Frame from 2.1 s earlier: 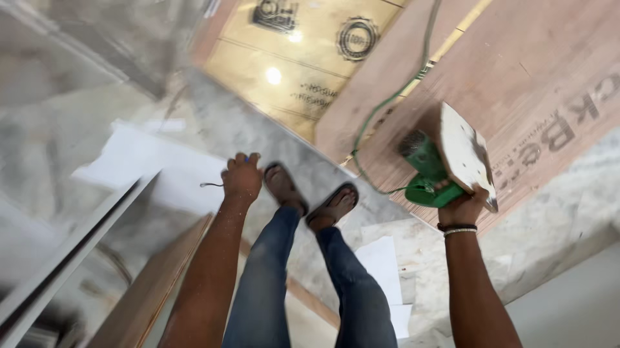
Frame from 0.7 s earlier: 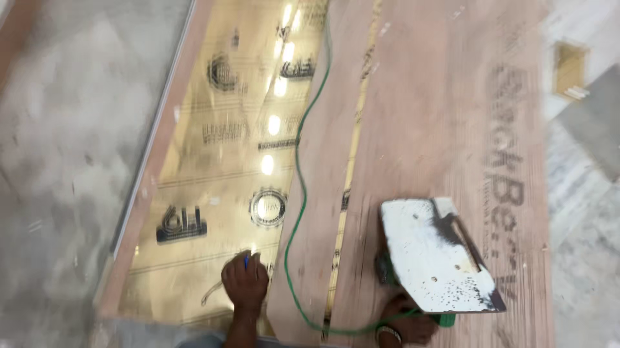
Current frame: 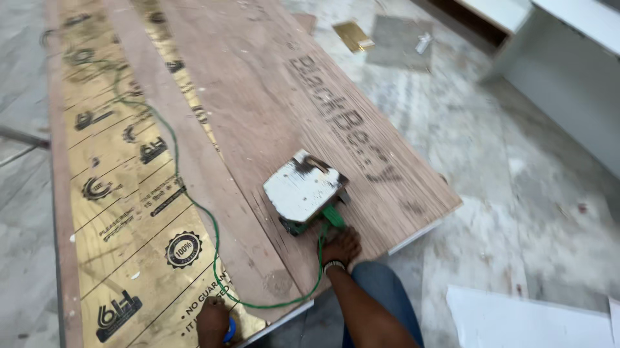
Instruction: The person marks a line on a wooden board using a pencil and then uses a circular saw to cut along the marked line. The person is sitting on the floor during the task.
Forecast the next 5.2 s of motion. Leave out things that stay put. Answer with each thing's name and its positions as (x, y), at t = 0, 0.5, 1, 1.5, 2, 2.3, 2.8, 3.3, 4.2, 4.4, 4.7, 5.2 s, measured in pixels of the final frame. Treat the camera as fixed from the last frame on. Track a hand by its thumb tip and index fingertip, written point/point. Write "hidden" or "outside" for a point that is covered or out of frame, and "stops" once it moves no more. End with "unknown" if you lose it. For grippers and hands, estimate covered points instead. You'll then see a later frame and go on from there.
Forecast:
blue tape measure: (229, 330) (218, 310) (236, 310) (237, 318) (239, 322) (219, 330) (230, 347) outside (229, 342) (232, 341) (262, 344) (291, 333)
long narrow plywood strip: (184, 130) (184, 130) (184, 130) (184, 130) (186, 170) (164, 194) (147, 229) stops
left hand: (225, 294)/(222, 295) (194, 286)/(207, 304) (211, 293)/(222, 306) (218, 301)/(222, 311) (225, 292)/(227, 303) (209, 297)/(213, 312) (228, 311)/(221, 323) (230, 314)/(221, 326) (229, 308)/(220, 321) (234, 307)/(225, 316) (280, 313)/(271, 297) (308, 313)/(296, 295)
right hand: (322, 233)/(351, 223) (323, 244)/(327, 238) (279, 312)/(282, 317) (284, 297)/(290, 301) (284, 289)/(298, 277) (265, 324)/(268, 309) (281, 287)/(294, 277) (276, 291)/(293, 278) (273, 292)/(283, 294) (274, 294)/(285, 297) (276, 288)/(281, 290) (302, 271)/(308, 273)

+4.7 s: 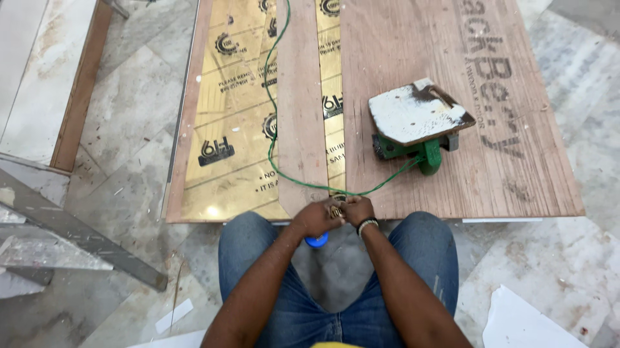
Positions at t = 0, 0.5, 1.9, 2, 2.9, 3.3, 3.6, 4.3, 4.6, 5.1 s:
blue tape measure: (317, 238) (341, 243) (332, 228) (336, 228) (340, 245) (352, 241) (352, 236) (360, 231) (360, 232) (344, 216)
long narrow plywood strip: (298, 75) (298, 75) (275, 92) (274, 93) (286, 74) (286, 74) (292, 69) (281, 54) (281, 46) (281, 46)
gold laminate sheet with printed film: (237, 79) (237, 79) (237, 79) (237, 79) (223, 80) (239, 81) (243, 68) stops
left hand: (342, 221)/(337, 206) (364, 235)/(358, 217) (316, 193)/(314, 197) (295, 190)/(287, 188) (222, 209)/(185, 198) (251, 200)/(210, 189) (333, 207)/(300, 172) (324, 198)/(301, 184) (350, 232)/(338, 216) (349, 238)/(338, 208)
right hand: (341, 204)/(344, 208) (370, 200)/(375, 205) (333, 208)/(324, 215) (336, 210)/(330, 218) (336, 224)/(332, 232) (355, 223)/(351, 229) (359, 218)/(353, 225) (370, 214)/(364, 220) (369, 217)/(362, 224) (349, 207)/(343, 212)

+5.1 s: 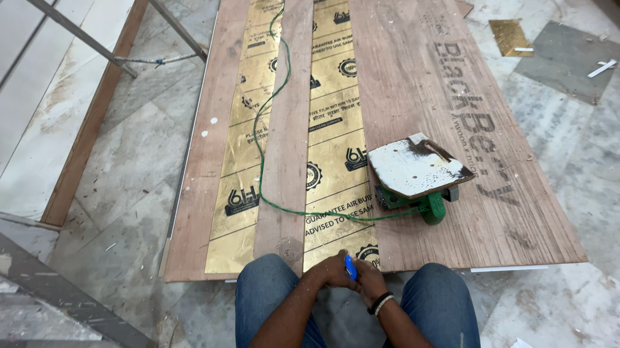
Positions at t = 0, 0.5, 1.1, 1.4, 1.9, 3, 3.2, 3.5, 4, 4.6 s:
blue tape measure: (350, 267) (338, 258) (339, 255) stops
left hand: (357, 292)/(342, 258) (349, 265)/(327, 246) (344, 262)/(334, 247) (344, 261)/(336, 247) (347, 257)/(340, 246) (341, 247)/(337, 244) (340, 247)/(338, 245) (339, 247)/(337, 246) (338, 243)/(335, 242) (339, 250)/(339, 246)
right hand: (355, 258)/(349, 263) (375, 249)/(372, 250) (376, 246)/(379, 254) (375, 244)/(377, 252) (379, 242)/(380, 247) (374, 253)/(381, 249) (394, 239)/(395, 232) (514, 229)/(517, 213) (522, 214)/(517, 214) (389, 244)/(380, 245)

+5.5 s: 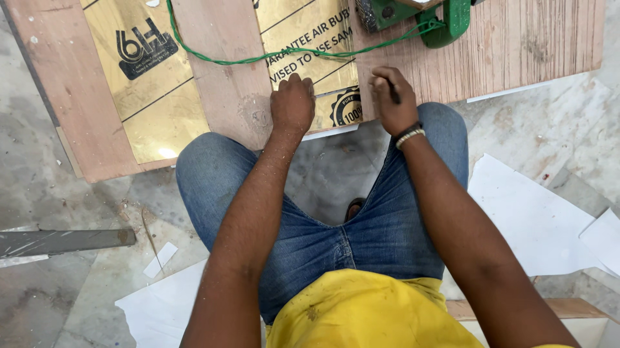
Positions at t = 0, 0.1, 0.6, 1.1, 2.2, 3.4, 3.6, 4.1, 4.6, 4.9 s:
blue tape measure: (312, 95) (312, 94) (306, 97) (302, 97) (294, 99) (294, 100) (294, 101) (294, 100) (294, 98) (287, 99)
black marking pencil: (392, 91) (377, 85) (366, 86) (366, 84) (354, 99) (336, 105) (336, 104) (338, 102) (342, 108) (361, 100)
left hand: (311, 94)/(307, 90) (314, 96)/(309, 91) (307, 98)/(302, 95) (302, 99)/(297, 99) (294, 101)/(290, 100) (292, 100)/(290, 99) (293, 102)/(291, 101) (294, 102)/(291, 101) (294, 98)/(291, 99) (301, 94)/(291, 95)
right hand: (379, 79)/(375, 73) (368, 83)/(363, 73) (357, 88)/(355, 86) (356, 89)/(355, 86) (346, 92)/(337, 98) (326, 104)/(323, 101) (326, 104)/(323, 100) (327, 102)/(324, 100) (330, 106)/(330, 112) (351, 92)/(346, 102)

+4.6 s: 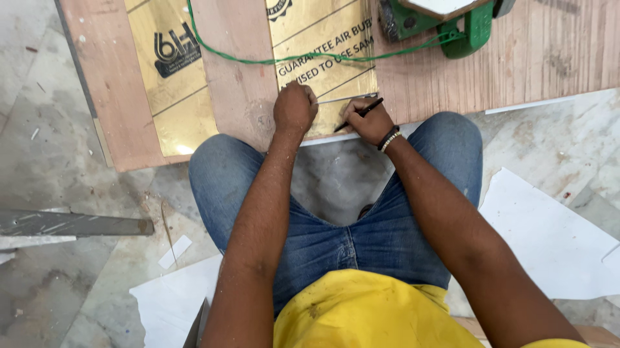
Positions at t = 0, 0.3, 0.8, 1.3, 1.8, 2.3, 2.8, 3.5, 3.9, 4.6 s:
blue tape measure: (314, 102) (308, 103) (310, 115) (311, 37) (308, 25) hidden hidden hidden hidden hidden
black marking pencil: (359, 114) (378, 107) (321, 111) (322, 36) outside outside (348, 53) (347, 54) (426, 21) hidden
left hand: (313, 103)/(310, 103) (321, 99)/(311, 99) (289, 63)/(298, 74) (244, 65)/(229, 69) (250, 63)/(222, 62) stops
right hand: (348, 112)/(347, 117) (370, 98)/(364, 108) (317, 128)/(312, 97) (315, 60)/(313, 29) (313, 44)/(301, 20) outside (330, 47)/(330, 34) (335, 61)/(331, 61) (432, 21)/outside outside

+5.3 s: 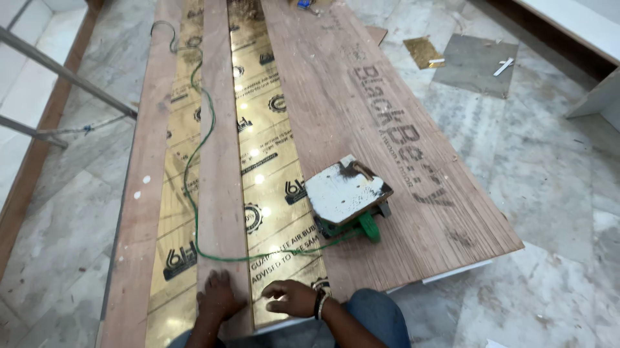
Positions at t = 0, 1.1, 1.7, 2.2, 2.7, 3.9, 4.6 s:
left hand: (250, 303)/(223, 272) (247, 296)/(231, 269) (255, 298)/(233, 271) (304, 303)/(285, 267) (317, 309)/(293, 261) (326, 299)/(311, 261) (310, 301)/(303, 272)
right hand: (273, 300)/(271, 289) (283, 301)/(285, 288) (290, 310)/(292, 295) (317, 290)/(326, 263) (324, 270)/(333, 253) (326, 277)/(337, 251) (307, 285)/(330, 253)

